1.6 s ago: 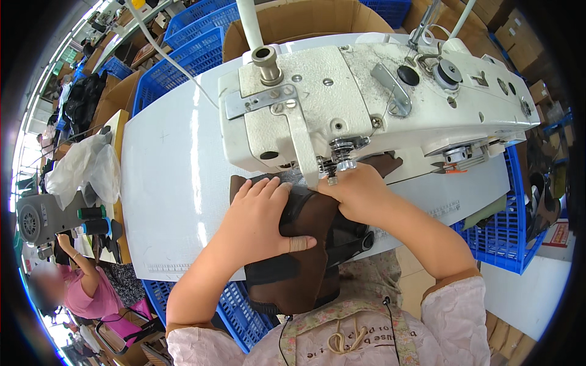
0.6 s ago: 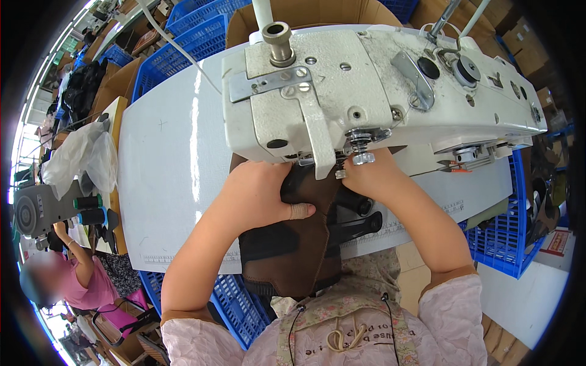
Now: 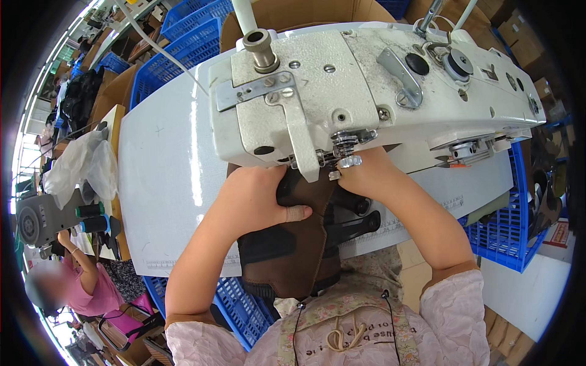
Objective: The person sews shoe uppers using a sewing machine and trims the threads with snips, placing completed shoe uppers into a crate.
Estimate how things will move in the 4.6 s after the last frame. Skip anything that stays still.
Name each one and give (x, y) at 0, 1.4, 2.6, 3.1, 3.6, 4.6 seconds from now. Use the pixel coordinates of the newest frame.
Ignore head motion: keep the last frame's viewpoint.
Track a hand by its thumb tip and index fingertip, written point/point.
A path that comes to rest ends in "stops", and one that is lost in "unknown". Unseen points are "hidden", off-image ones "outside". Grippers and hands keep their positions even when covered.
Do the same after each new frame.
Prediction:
brown and black shoe upper: (291, 227) (257, 277) hidden hidden hidden hidden
brown and black shoe upper: hidden hidden (547, 216) (541, 208) (556, 221) outside
left hand: (306, 212)/(288, 174) (204, 280)/(185, 248) (212, 89)/(217, 84) (236, 162)/(218, 149) (236, 161)/(218, 147) outside
right hand: (338, 166)/(335, 159) (326, 264)/(307, 257) (331, 228)/(328, 220) (535, 202)/(545, 201) (563, 229)/(559, 231) (517, 323)/(519, 304)

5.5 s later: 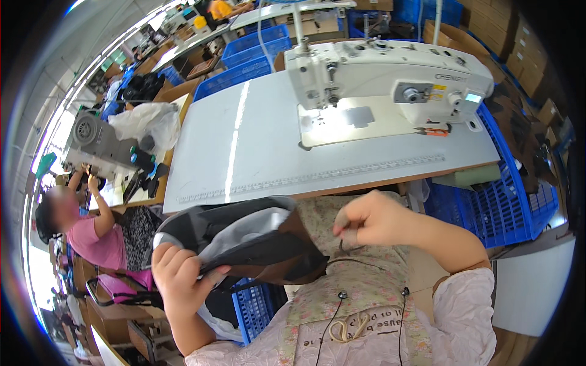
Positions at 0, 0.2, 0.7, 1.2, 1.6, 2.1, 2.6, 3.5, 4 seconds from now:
brown and black shoe upper: (247, 242) (202, 252) (185, 264) (239, 232) (305, 209) (326, 204) (356, 165) (362, 161) (364, 173)
left hand: (226, 273)/(196, 272) (185, 283)/(160, 289) (174, 289)/(154, 297) (246, 272)/(225, 265) (286, 257)/(269, 245) (305, 213)/(278, 204) (323, 151)/(301, 140) (296, 163)/(318, 128) (303, 172)/(318, 141)
right hand: (343, 237)/(338, 233) (310, 245)/(307, 244) (266, 216)/(263, 212) (288, 197)/(273, 193) (354, 177)/(326, 194) (357, 249)/(364, 190) (373, 163)/(376, 142) (368, 144)/(375, 141) (368, 149)/(372, 147)

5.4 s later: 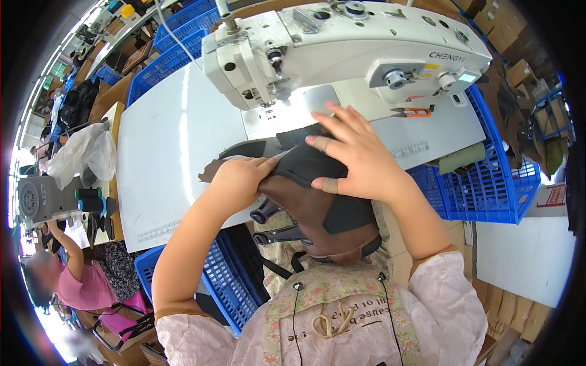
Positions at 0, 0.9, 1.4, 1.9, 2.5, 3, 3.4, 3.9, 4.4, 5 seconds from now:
brown and black shoe upper: (311, 194) (319, 183) (313, 183) (311, 177) (317, 183) (315, 185) (316, 185) (309, 173) (306, 169) (306, 166)
left hand: (256, 186)/(277, 157) (262, 187)/(278, 159) (260, 192)/(270, 158) (257, 176)/(274, 140) (258, 180)/(279, 154) (258, 182)/(279, 154) (258, 179)/(275, 152) (254, 160)/(269, 142) (249, 156)/(267, 138) (250, 153)/(270, 133)
right hand: (320, 183)/(314, 133) (329, 129)/(327, 112) (340, 137)/(325, 119) (332, 131)/(327, 116) (289, 175)/(291, 147) (287, 184)/(294, 156) (289, 178)/(292, 149) (280, 159)/(289, 137) (276, 151)/(290, 133) (276, 149)/(297, 131)

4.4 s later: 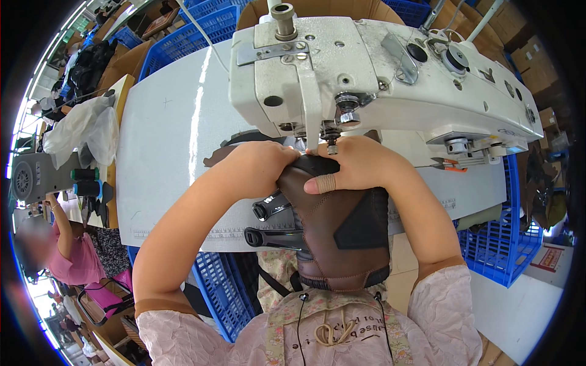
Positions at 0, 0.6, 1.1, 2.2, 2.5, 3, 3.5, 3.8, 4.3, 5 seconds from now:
brown and black shoe upper: (331, 210) (333, 208) (333, 209) (334, 212) (332, 213) (334, 213) (333, 212) (331, 207) (331, 198) (331, 197)
left hand: (270, 180)/(293, 162) (272, 178)/(298, 156) (269, 180)/(290, 160) (271, 177)/(298, 155) (269, 179)/(287, 165) (274, 173)/(296, 161) (271, 171)/(287, 164) (270, 168)/(284, 160) (268, 162)/(289, 144) (268, 162)/(288, 143)

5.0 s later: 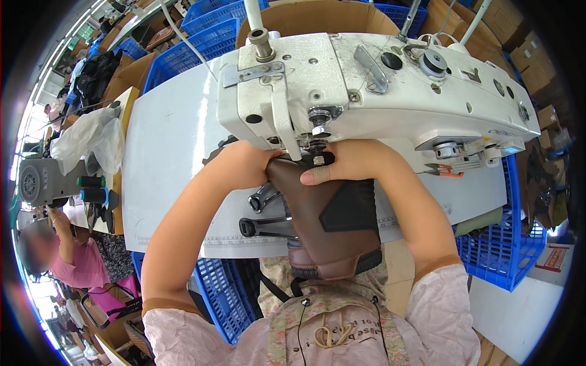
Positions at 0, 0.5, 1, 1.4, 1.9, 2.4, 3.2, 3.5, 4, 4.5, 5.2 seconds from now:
brown and black shoe upper: (324, 206) (324, 206) (316, 214) (294, 243) (301, 260) (305, 273) (309, 293) (304, 287) (162, 133) hidden hidden
orange thread snips: (445, 171) (445, 171) (445, 171) (445, 171) (436, 169) (438, 171) (336, 247) (334, 231) (381, 178) (367, 168) (399, 177)
left hand: (265, 173)/(283, 154) (263, 170)/(283, 154) (258, 184)/(280, 166) (260, 241)/(277, 212) (259, 263)/(275, 241) (267, 274)/(284, 255) (277, 295)/(297, 282) (270, 291)/(290, 277) (148, 181)/(136, 163) (228, 83)/(228, 70) (311, 242)/(338, 214)
right hand: (302, 189)/(313, 157) (302, 186)/(311, 156) (300, 208)/(318, 166) (301, 289)/(309, 225) (436, 174)/(441, 161) (433, 175)/(440, 168) (345, 259)/(350, 234) (339, 240)/(346, 213) (379, 185)/(389, 175) (372, 180)/(380, 167) (520, 208)/(525, 196)

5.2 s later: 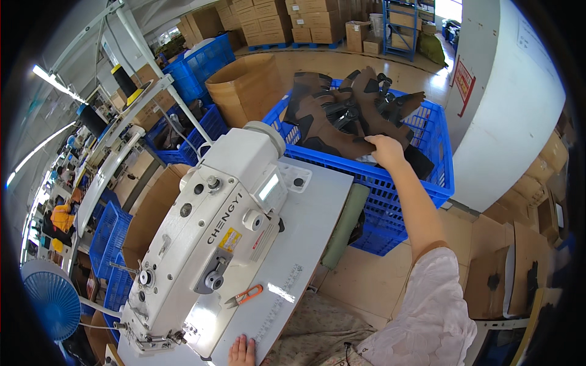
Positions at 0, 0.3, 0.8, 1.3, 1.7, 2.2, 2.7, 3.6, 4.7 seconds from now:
brown and black shoe upper: (334, 128) (349, 111) (432, 262) outside hidden outside outside outside outside
left hand: (263, 362)/(251, 339) (264, 362)/(251, 338) (283, 334)/(279, 335) outside outside outside outside outside/(211, 362) outside/(209, 352)
right hand: (376, 149)/(368, 137) (380, 96)/(384, 96) (450, 181)/(450, 157) outside outside outside outside (249, 351)/(239, 332) (237, 342)/(237, 331)

